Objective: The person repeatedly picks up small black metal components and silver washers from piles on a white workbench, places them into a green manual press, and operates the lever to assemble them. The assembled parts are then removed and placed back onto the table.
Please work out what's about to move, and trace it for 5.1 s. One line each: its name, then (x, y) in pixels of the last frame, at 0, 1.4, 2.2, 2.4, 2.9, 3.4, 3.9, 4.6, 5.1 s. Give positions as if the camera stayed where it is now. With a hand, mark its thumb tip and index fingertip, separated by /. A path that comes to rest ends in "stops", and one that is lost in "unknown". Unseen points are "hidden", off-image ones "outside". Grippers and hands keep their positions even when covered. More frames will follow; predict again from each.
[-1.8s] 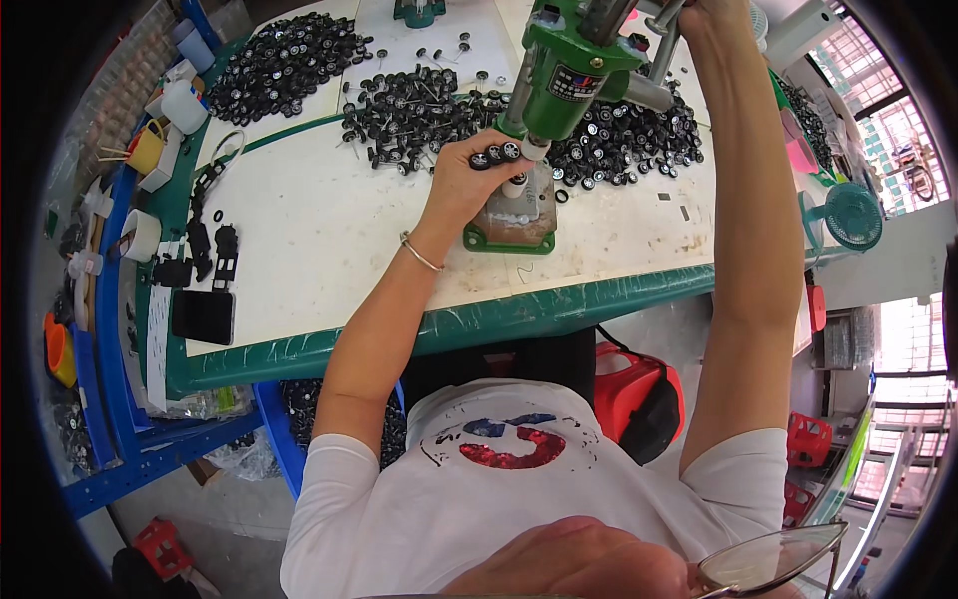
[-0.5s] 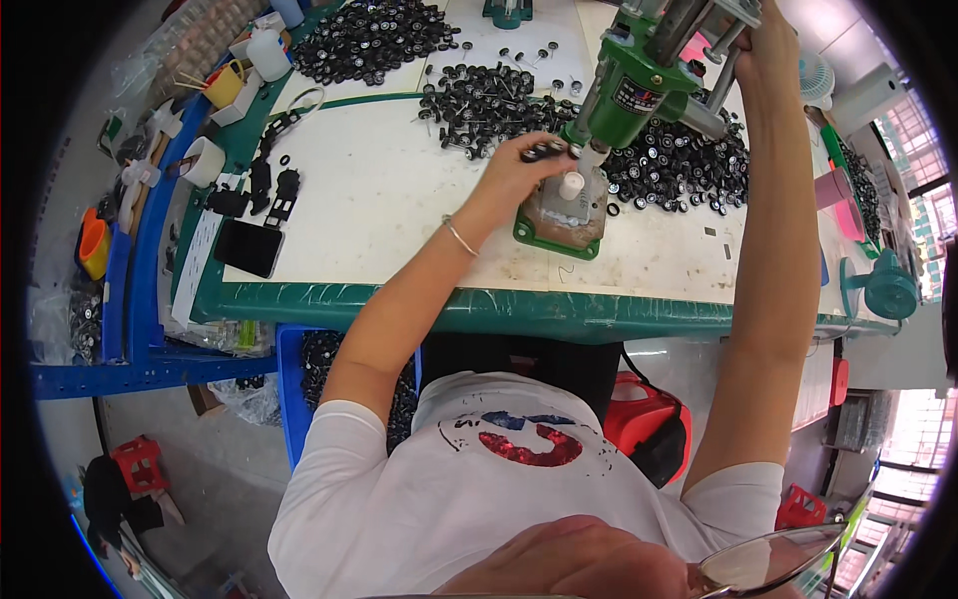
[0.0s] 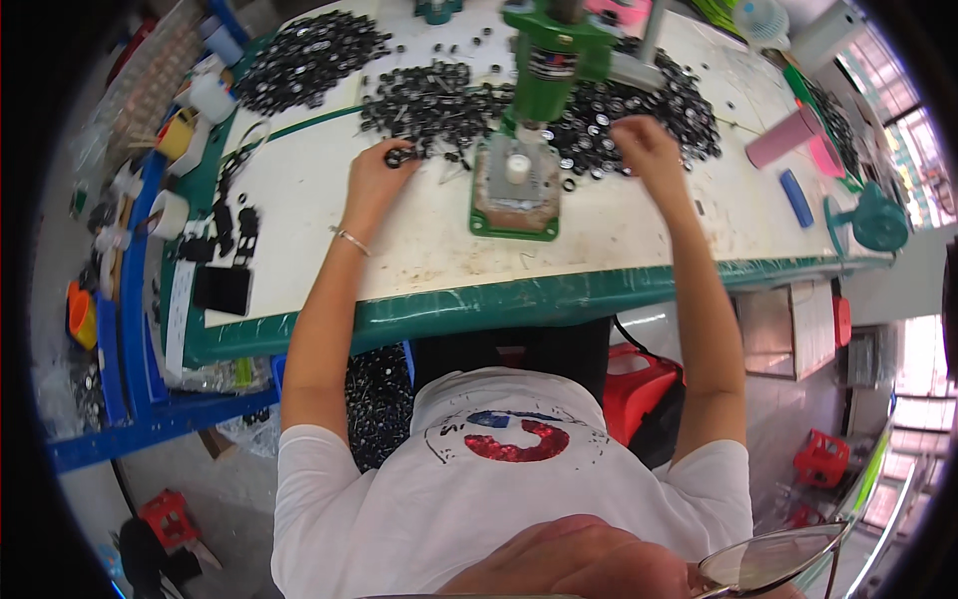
metal press lever with red knob: (653, 30) (653, 30) (653, 30) (653, 30) (651, 27) (654, 29) (658, 31) (656, 4) (656, 4)
bunch of black wheel and axle assemblies: (400, 156) (480, 146) (495, 140) (502, 139) (499, 139) (487, 145) (497, 144) (379, 165) (399, 155)
left hand: (413, 165)/(402, 147) (512, 152)/(504, 145) (525, 150)/(522, 144) (529, 151)/(525, 144) (528, 154)/(525, 139) (521, 158)/(516, 149) (527, 159)/(521, 149) (400, 159)/(400, 160) (428, 170)/(417, 166)
right hand: (616, 132)/(616, 125) (561, 145)/(556, 138) (545, 157)/(550, 126) (630, 75)/(623, 65) unknown

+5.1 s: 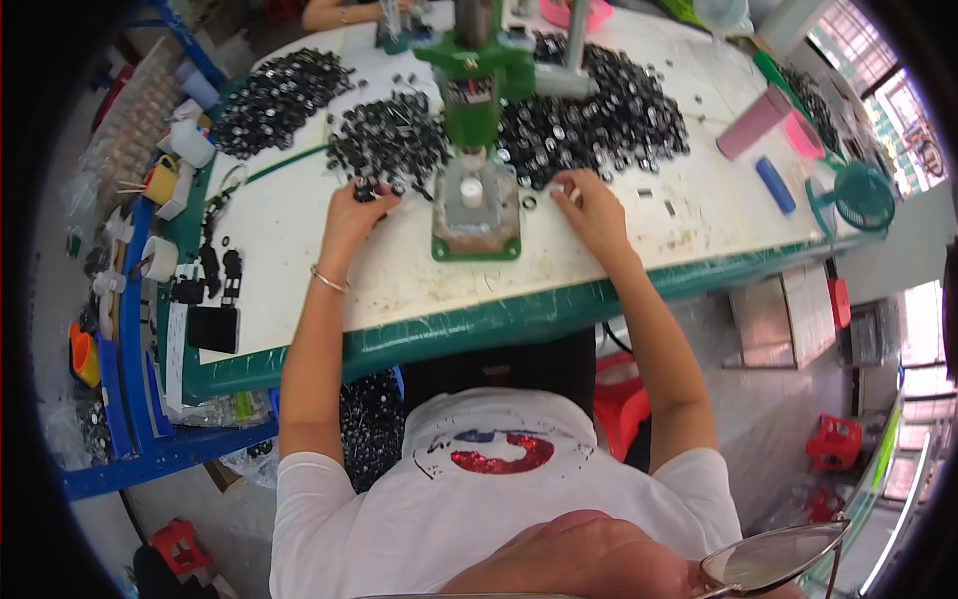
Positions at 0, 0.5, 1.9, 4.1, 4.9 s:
bunch of black wheel and axle assemblies: (370, 190) (376, 194) (376, 194) (432, 178) (440, 168)
small black wheel with silver hub: hidden hidden (523, 180) (472, 195) hidden
left hand: (398, 202)/(388, 200) (410, 191)/(401, 188) (409, 190)/(403, 186) (478, 182)/(475, 174) (479, 176)/(471, 169)
right hand: (562, 200)/(564, 188) (551, 196)/(557, 185) (533, 186)/(530, 177) unknown

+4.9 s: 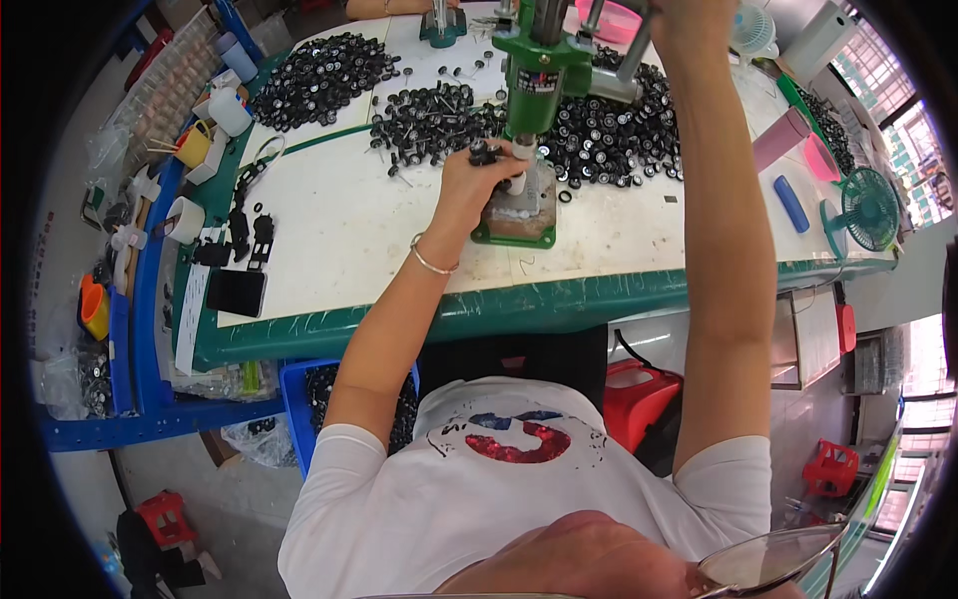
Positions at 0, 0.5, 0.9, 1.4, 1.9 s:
bunch of black wheel and axle assemblies: (484, 154) (401, 222) hidden hidden hidden
small black wheel with silver hub: hidden hidden hidden (597, 184) (526, 171)
black wheel on metal axle: hidden hidden hidden (439, 205) (443, 176)
left hand: (520, 165)/(512, 158) (404, 193)/(410, 201) (342, 420)/(330, 404) (452, 211)/(452, 200) (440, 187)/(440, 183)
right hand: outside (612, 77)/(603, 81) (585, 177)/(587, 165) (597, 192)/(599, 179) (533, 169)/(529, 168)

